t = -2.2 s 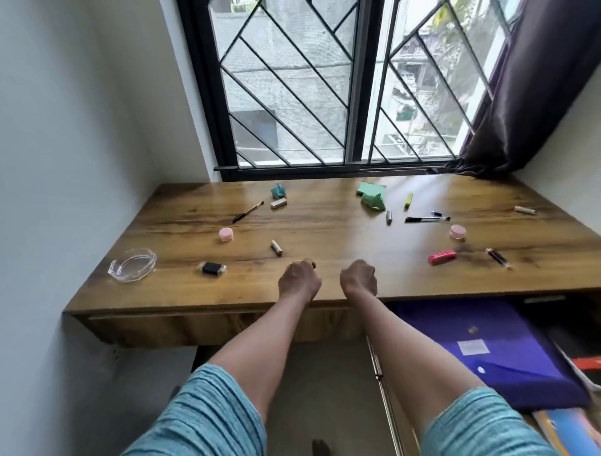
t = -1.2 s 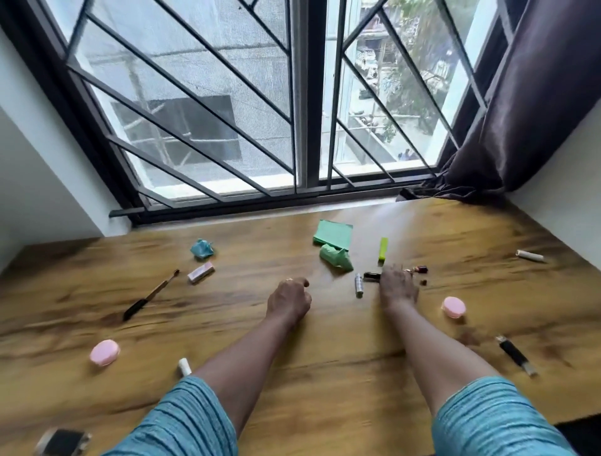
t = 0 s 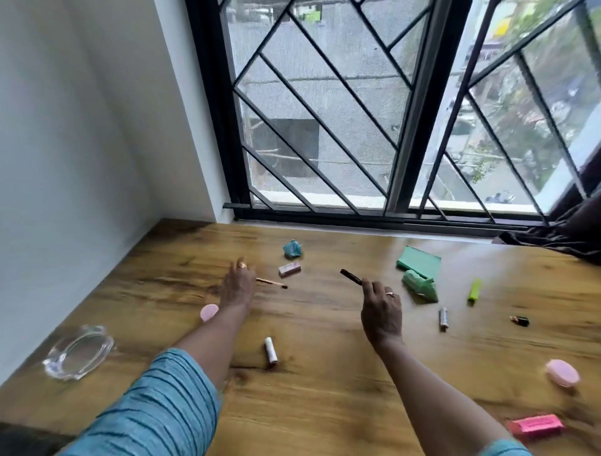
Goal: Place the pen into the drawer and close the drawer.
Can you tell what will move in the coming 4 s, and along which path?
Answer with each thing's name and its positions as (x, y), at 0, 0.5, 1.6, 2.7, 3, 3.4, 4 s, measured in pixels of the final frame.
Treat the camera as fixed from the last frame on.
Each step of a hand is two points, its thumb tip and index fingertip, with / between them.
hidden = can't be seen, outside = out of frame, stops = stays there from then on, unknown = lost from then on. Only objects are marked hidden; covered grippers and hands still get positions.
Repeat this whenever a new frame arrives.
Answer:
clear pen with black cap: (362, 282) (377, 409) outside outside stops
black-capped ballpoint pen: (261, 280) (283, 404) outside outside outside stops
left hand: (247, 269)/(245, 265) (274, 404)/(294, 385) outside outside unknown
right hand: (375, 298)/(368, 294) (391, 440)/(381, 403) outside outside unknown

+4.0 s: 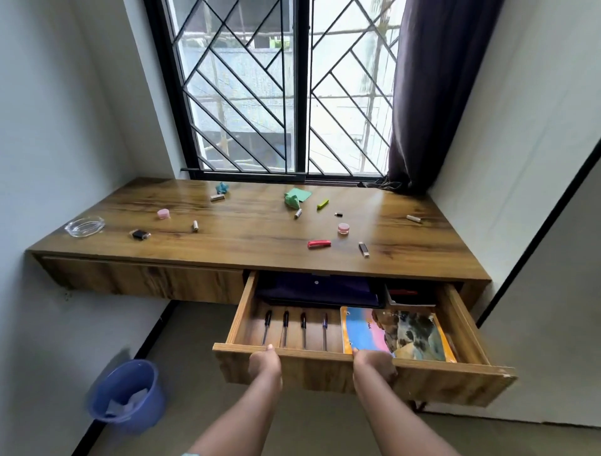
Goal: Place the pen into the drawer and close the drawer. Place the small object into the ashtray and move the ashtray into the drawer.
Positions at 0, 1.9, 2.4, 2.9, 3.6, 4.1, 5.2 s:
white AA battery: (298, 213) (298, 213) (298, 213) (300, 208) (272, 209) (154, 225) (83, 223)
white AA battery: (414, 218) (414, 218) (414, 218) hidden hidden (190, 217) (89, 223)

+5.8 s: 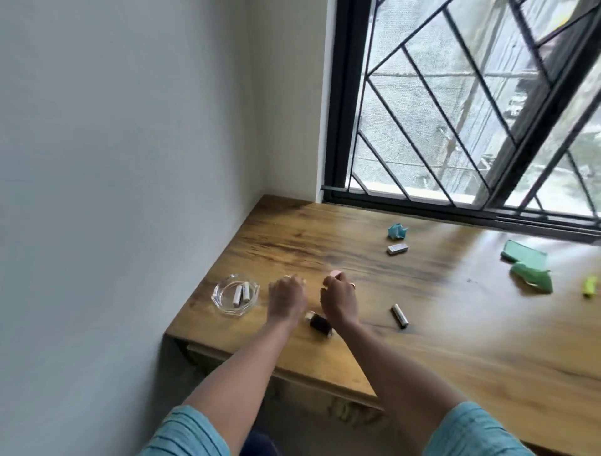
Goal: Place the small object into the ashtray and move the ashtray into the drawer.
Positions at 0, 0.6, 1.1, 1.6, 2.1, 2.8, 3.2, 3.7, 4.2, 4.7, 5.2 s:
plain wooden drawer: (310, 387) (310, 387) (310, 387) (310, 387) (310, 387) (310, 387) (310, 387) (337, 403) (340, 411) (337, 398) (341, 404)
white AA battery: (399, 316) (328, 300) (267, 287) (241, 295) (247, 294) stops
left hand: (302, 275)/(302, 279) (355, 292)/(356, 292) (242, 294)/(243, 289) (220, 291)/(215, 282) (212, 315)/(213, 305) (279, 390)/(270, 388) (307, 447)/outside (289, 406)/(305, 413) (286, 400)/(302, 395) (314, 427)/(316, 409) outside
right hand: (329, 289)/(325, 286) (382, 292)/(374, 293) (272, 274)/(265, 277) (247, 281)/(241, 280) (261, 280)/(251, 283) (360, 394)/(356, 375) outside (411, 439)/(394, 425) (424, 447)/(397, 420) outside outside

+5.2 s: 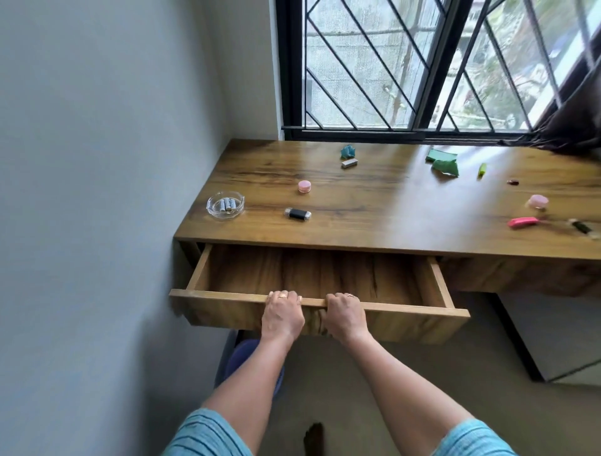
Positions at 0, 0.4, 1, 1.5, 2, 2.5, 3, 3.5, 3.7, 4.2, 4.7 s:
plain wooden drawer: (319, 291) (317, 302) (316, 314) (315, 315) (318, 315) (302, 323) stops
white AA battery: (223, 205) (223, 205) (223, 205) (223, 205) (223, 205) (223, 205) (223, 205) (223, 205) (236, 217) (277, 251) (328, 295)
white AA battery: (227, 204) (227, 204) (227, 204) (227, 204) (227, 204) (227, 204) (227, 204) (227, 204) (242, 216) (283, 250) (335, 293)
white AA battery: (233, 203) (233, 203) (233, 203) (233, 203) (233, 203) (233, 203) (233, 203) (233, 203) (247, 215) (289, 249) (341, 292)
clear glass ashtray: (225, 205) (225, 205) (225, 205) (225, 205) (225, 205) (225, 205) (225, 205) (225, 205) (222, 205) (239, 214) (334, 293)
left hand: (297, 292)/(296, 297) (292, 329)/(291, 328) (295, 367)/(291, 373) (293, 372)/(287, 381) (296, 373)/(289, 381) (297, 398)/(280, 396) (257, 304)/(253, 322) (205, 199)/(203, 206) (202, 193)/(204, 202) (224, 208)/(227, 206) (322, 302)/(329, 291)
right hand: (326, 302)/(329, 303) (324, 338)/(328, 343) (319, 377)/(325, 380) (321, 381)/(328, 376) (323, 380)/(327, 373) (322, 438)/(332, 421) (270, 318)/(281, 315) (221, 224)/(239, 191) (214, 219)/(235, 188) (231, 227)/(250, 193) (327, 313)/(344, 265)

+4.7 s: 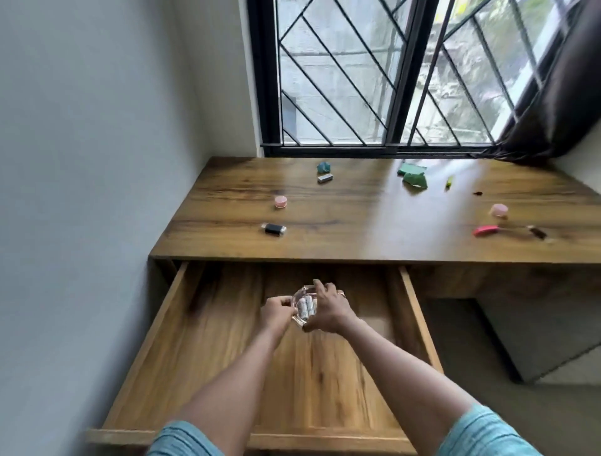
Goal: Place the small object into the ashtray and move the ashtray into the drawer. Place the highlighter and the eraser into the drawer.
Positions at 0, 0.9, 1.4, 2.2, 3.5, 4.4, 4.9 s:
clear glass ashtray: (308, 307) (372, 395) (382, 397) stops
slim black USB drive: (538, 232) (538, 232) (538, 232) (538, 232) (444, 240) (356, 239) (335, 278)
wide black USB card reader: (274, 228) (274, 228) (274, 228) (274, 228) (274, 228) (279, 227) (301, 282)
left hand: (296, 316)/(302, 305) (366, 391)/(365, 377) (401, 327)/(398, 322) (544, 261)/(533, 250) (394, 258)/(385, 249) (290, 229)/(266, 221) (306, 299)/(303, 260)
right hand: (300, 327)/(317, 279) (372, 428)/(382, 361) (407, 340)/(403, 333) (556, 266)/(555, 261) (454, 246)/(439, 242) (358, 250)/(351, 246) (336, 290)/(330, 285)

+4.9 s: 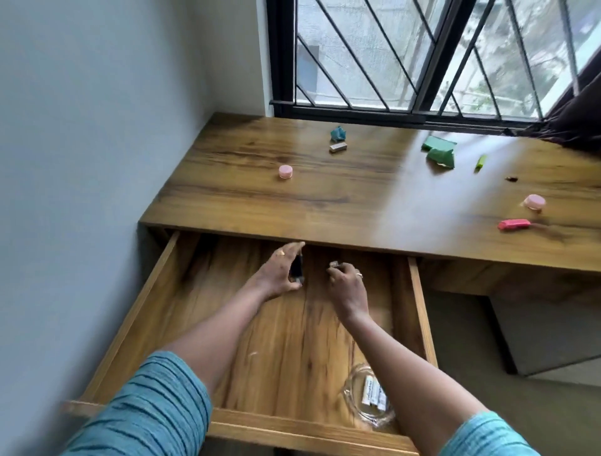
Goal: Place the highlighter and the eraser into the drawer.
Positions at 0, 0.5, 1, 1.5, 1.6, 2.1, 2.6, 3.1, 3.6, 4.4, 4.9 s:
slim black USB drive: (334, 265) (317, 358) (310, 372) (313, 385) stops
wide black USB card reader: (297, 266) (294, 365) (287, 382) stops
pink highlighter: (514, 224) (514, 224) (514, 224) (514, 224) (514, 224) (514, 224) (514, 224) (516, 225) (484, 185) (451, 197) (342, 307)
yellow-green highlighter: (480, 163) (480, 163) (480, 163) (480, 163) (480, 163) (480, 163) (480, 163) (480, 163) (480, 163) (442, 180) (373, 252)
left hand: (300, 284)/(301, 242) (292, 387)/(304, 332) (283, 405)/(296, 348) (309, 365)/(314, 326) (331, 348)/(334, 316) (451, 325)/(452, 302) (517, 272)/(511, 256) (522, 228)/(509, 210) (494, 185)/(482, 182) (458, 199)/(442, 200) (350, 315)/(337, 319)
right hand: (334, 278)/(328, 271) (321, 363)/(312, 351) (314, 371)/(310, 365) (330, 348)/(325, 344) (347, 336)/(342, 331) (478, 328)/(475, 323) (556, 284)/(553, 282) (546, 211)/(540, 210) (509, 157)/(492, 157) (473, 185)/(462, 182) (399, 284)/(378, 261)

